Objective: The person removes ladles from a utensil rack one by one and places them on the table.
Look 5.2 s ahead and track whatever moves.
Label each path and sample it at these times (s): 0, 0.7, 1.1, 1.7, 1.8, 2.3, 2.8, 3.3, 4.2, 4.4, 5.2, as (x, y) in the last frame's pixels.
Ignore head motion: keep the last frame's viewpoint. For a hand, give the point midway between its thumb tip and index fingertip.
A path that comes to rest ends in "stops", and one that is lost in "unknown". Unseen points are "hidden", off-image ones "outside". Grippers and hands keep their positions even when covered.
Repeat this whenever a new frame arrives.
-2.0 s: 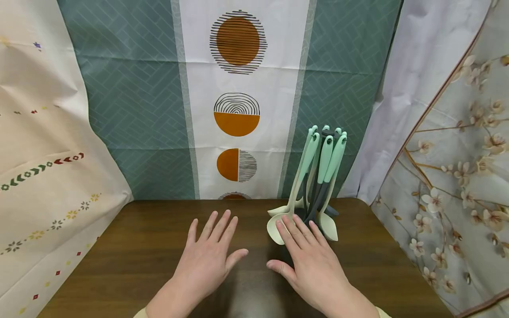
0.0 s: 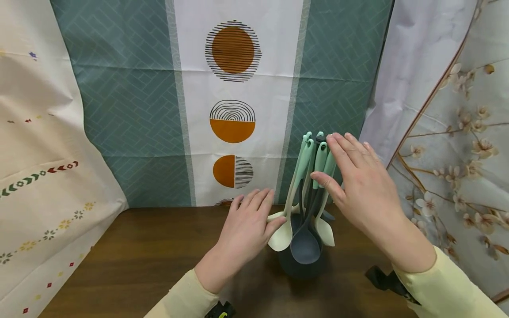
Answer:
cream ladle with mint handle: (292, 196) (292, 196) (292, 196) (293, 194) (293, 195) (293, 194) (293, 194) (293, 194) (279, 192) (273, 192) (241, 199)
left hand: (277, 206) (287, 199) (288, 198) (290, 203) (290, 204) (291, 210) (290, 213) (289, 214) (278, 211) (272, 212) (239, 217)
right hand: (318, 158) (320, 141) (318, 141) (319, 140) (319, 140) (318, 140) (318, 139) (319, 139) stops

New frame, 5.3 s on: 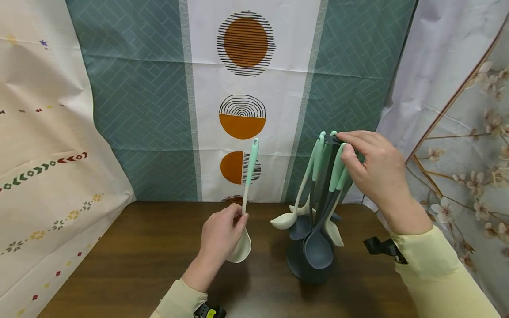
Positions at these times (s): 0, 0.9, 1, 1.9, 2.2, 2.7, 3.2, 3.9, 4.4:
cream ladle with mint handle: (246, 199) (220, 208) (218, 210) (203, 213) (197, 214) (165, 223) (133, 236) (114, 246) (108, 249)
left hand: (243, 217) (216, 223) (213, 224) (188, 229) (184, 229) (164, 232) (139, 241) (121, 251) (113, 257)
right hand: (341, 139) (344, 141) (344, 140) (331, 142) (331, 142) (334, 142) stops

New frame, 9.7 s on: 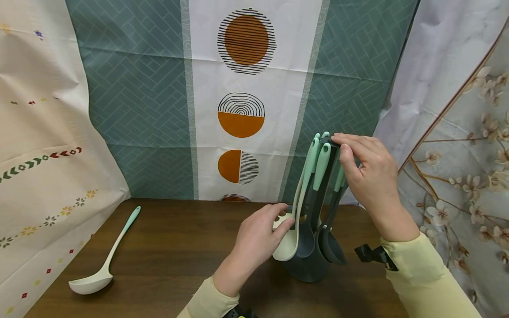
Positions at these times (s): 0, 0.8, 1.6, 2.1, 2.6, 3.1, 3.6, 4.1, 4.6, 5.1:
cream ladle with mint handle: (300, 202) (301, 202) (300, 202) (300, 202) (300, 202) (297, 201) (296, 200) (295, 197) (292, 195) (291, 195)
left hand: (289, 215) (298, 217) (299, 222) (298, 223) (296, 223) (294, 223) (293, 223) (292, 220) stops

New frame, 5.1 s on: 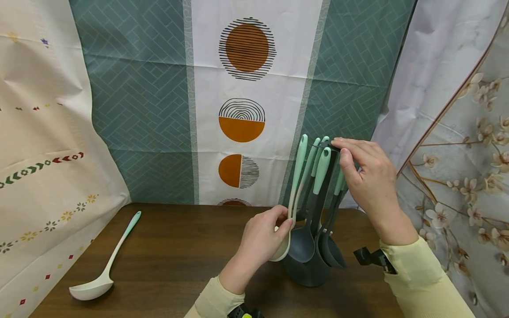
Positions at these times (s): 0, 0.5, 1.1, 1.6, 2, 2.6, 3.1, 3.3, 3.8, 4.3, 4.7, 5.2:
cream ladle with mint handle: (292, 198) (288, 200) (274, 203) (257, 207) (240, 211) (224, 217) (205, 223) (199, 224) (182, 228) (171, 233) (163, 236) (155, 239)
left hand: (290, 221) (285, 222) (270, 222) (253, 226) (235, 230) (217, 236) (199, 239) (192, 240) (176, 243) (165, 246) (156, 248) (148, 251)

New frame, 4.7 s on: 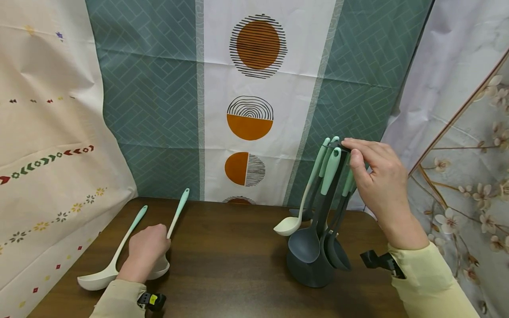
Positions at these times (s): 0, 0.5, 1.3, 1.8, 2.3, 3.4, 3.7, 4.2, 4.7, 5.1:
cream ladle with mint handle: (170, 231) (162, 235) (154, 240) (150, 240) (148, 241) (147, 241) (158, 221) stops
left hand: (162, 243) (154, 245) (147, 249) (143, 251) (141, 250) (141, 245) (145, 237) (156, 226) (165, 216) (179, 213)

